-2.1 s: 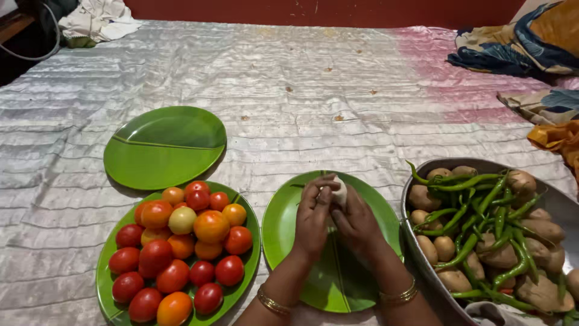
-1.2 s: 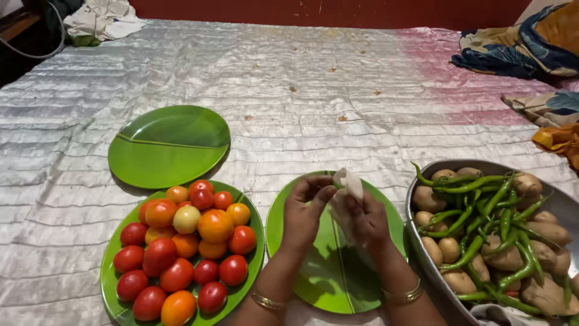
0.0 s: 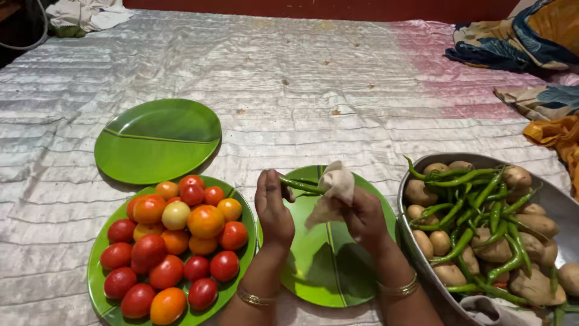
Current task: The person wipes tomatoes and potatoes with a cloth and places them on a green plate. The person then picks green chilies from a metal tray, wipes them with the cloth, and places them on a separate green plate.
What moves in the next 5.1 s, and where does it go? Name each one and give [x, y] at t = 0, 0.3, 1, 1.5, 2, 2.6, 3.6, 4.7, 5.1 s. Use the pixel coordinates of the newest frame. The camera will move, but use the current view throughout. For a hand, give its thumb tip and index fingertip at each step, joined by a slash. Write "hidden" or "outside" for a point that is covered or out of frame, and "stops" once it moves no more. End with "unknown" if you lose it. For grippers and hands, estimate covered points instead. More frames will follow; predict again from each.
small white wiping cloth: [335, 187] [350, 181] [374, 174] [372, 174] [370, 175] [366, 176] [333, 180] [326, 183] [327, 182]
small bunch of green chilies: [302, 186] [308, 186] [327, 188] [325, 189] [320, 184] [320, 185] [337, 184] stops
left hand: [269, 174]/[284, 187] [266, 177]/[284, 183] [311, 185]/[312, 183] [304, 184]/[304, 176] [299, 177]/[298, 175] [308, 191]/[301, 172] [423, 273]/[430, 238] [425, 244]/[422, 231] [425, 243]/[418, 229]
right hand: [341, 202]/[334, 196] [355, 187]/[349, 184] [385, 177]/[378, 171] [377, 175]/[370, 178] [375, 176]/[367, 180] [373, 176]/[365, 179] [332, 186]/[328, 183] [325, 191]/[327, 186] [326, 190]/[325, 184]

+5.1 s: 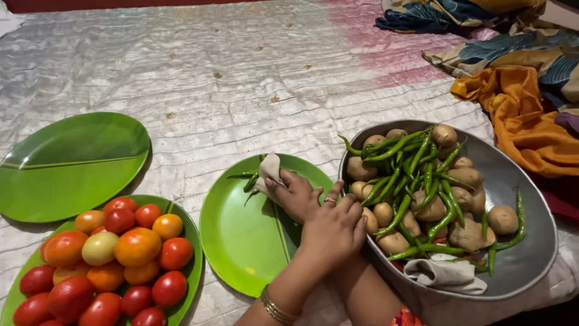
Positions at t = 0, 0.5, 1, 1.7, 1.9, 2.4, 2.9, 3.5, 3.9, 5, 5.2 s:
small white wiping cloth: [268, 173] [273, 173] [273, 171] [275, 168] [273, 165] [279, 174] [273, 200] [302, 168] [289, 173] [308, 162] [308, 162]
curved green chili: hidden hidden [377, 217] [364, 210] [330, 197] [241, 195] [268, 178] [296, 159] [301, 159] [259, 161] [261, 156]
left hand: [364, 220]/[358, 206] [370, 225]/[364, 217] [376, 230]/[376, 218] [343, 200]/[342, 179] [312, 184]/[308, 165] [235, 174]/[225, 160] [263, 180]/[259, 173] [260, 187]/[260, 182] [263, 188]/[262, 188] [221, 168]/[226, 161] [227, 168]/[231, 159]
right hand: [266, 182]/[267, 175] [272, 179]/[275, 179] [272, 181]/[274, 176] [315, 175]/[289, 165] [281, 180]/[275, 168] [293, 172]/[275, 163] [266, 214]/[258, 198] [295, 167]/[291, 158] [276, 183]/[271, 181] [292, 168]/[296, 157] [290, 170]/[294, 162]

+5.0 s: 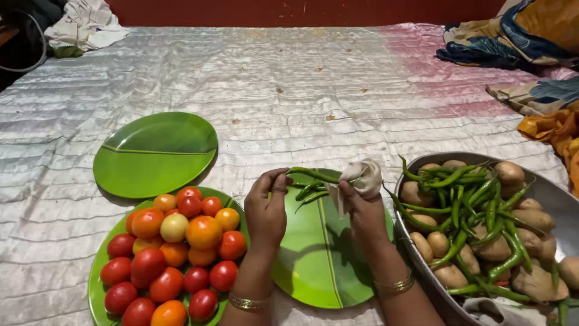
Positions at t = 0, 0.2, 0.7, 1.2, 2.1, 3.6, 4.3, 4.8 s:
small white wiping cloth: [360, 180] [360, 180] [357, 183] [354, 186] [342, 193] [351, 183] [330, 190] [348, 186]
curved green chili: [315, 174] [317, 170] [304, 182] [304, 175] [302, 177] [309, 183] [414, 248] [328, 177]
left hand: [282, 177]/[286, 171] [287, 177]/[291, 170] [319, 186]/[315, 177] [314, 182]/[313, 179] [306, 182]/[312, 189] [325, 192]/[323, 186] [410, 255]/[396, 216] [332, 198]/[337, 176]
right hand: [344, 184]/[348, 174] [343, 186]/[347, 179] [336, 194]/[342, 180] [338, 198]/[342, 180] [330, 205]/[330, 186] [339, 187]/[335, 183] [321, 198]/[325, 212] [353, 185]/[322, 182]

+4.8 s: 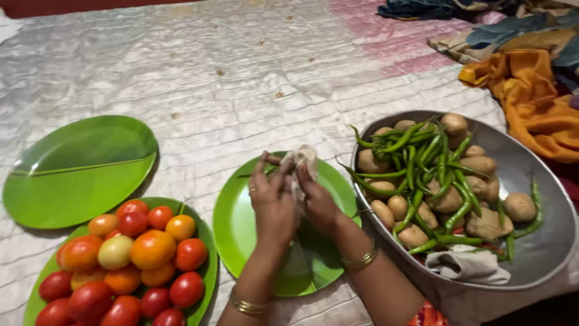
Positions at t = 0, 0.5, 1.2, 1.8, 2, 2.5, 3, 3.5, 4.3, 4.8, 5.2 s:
small white wiping cloth: [303, 168] [304, 166] [306, 161] [300, 170] [302, 166] [292, 164] [290, 179] [303, 174] [329, 178] [289, 174] [320, 167]
curved green chili: [279, 162] [273, 171] [251, 169] [267, 191] [269, 189] [249, 200] stops
long green chili: [369, 188] [369, 188] [369, 188] [369, 188] [369, 188] [369, 188] [369, 188] [317, 175] [248, 157] [306, 208] [330, 162]
left hand: [286, 184]/[289, 159] [276, 176]/[277, 167] [250, 174]/[250, 170] [266, 201]/[257, 201] [263, 199]/[257, 199] [333, 207]/[325, 174] [354, 231]/[357, 204] [292, 190]/[284, 163] [254, 167]/[254, 171] [299, 181]/[298, 208] [295, 180]/[285, 171]
right hand: [307, 166]/[277, 167] [292, 176]/[290, 179] [305, 171]/[300, 168] [317, 181]/[315, 170] [318, 180]/[315, 164] [309, 167]/[305, 154] [308, 191]/[314, 155] [319, 186]/[311, 155] [326, 181]/[315, 156] [309, 174]/[289, 182] [318, 171]/[314, 168]

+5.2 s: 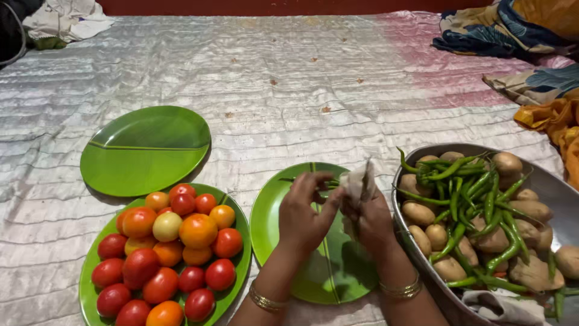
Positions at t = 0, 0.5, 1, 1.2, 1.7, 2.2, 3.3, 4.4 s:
small white wiping cloth: [358, 184] [343, 197] [329, 203] [330, 196] [353, 212] [362, 204] [356, 208] [351, 210]
long green chili: [365, 181] [337, 184] [303, 188] [267, 175] [361, 189] [324, 185] [322, 182] [319, 170]
left hand: [339, 191]/[330, 182] [332, 188]/[331, 187] [258, 175]/[266, 174] [217, 186]/[218, 185] [318, 188]/[331, 189] [264, 173]/[276, 172] [274, 179]/[286, 176] [263, 185]/[253, 175]
right hand: [356, 187]/[352, 184] [337, 203]/[325, 185] [327, 204]/[317, 196] [331, 201]/[323, 196] [356, 197]/[339, 184] [381, 178]/[374, 180] [357, 181]/[355, 179] [352, 190]/[343, 183]

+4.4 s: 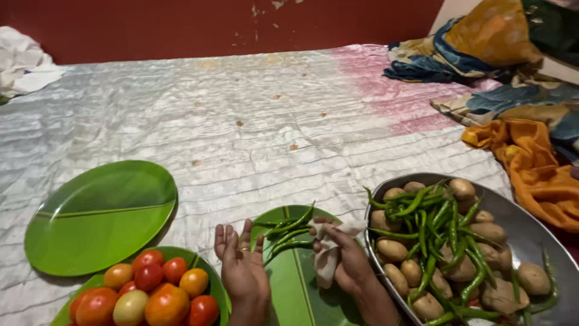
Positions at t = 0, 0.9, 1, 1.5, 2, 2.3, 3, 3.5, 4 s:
small white wiping cloth: [329, 249] [355, 219] [354, 220] [368, 228] outside outside outside outside outside
slender green chili: [394, 235] hidden hidden hidden [307, 318] [305, 304] outside outside outside
left hand: [233, 236]/[222, 223] [267, 322]/[267, 307] outside/[279, 309] outside/[289, 317] outside outside outside outside outside
right hand: [328, 228]/[319, 221] [367, 225]/[366, 198] [366, 225]/[366, 200] [372, 235]/[375, 215] outside outside outside outside outside

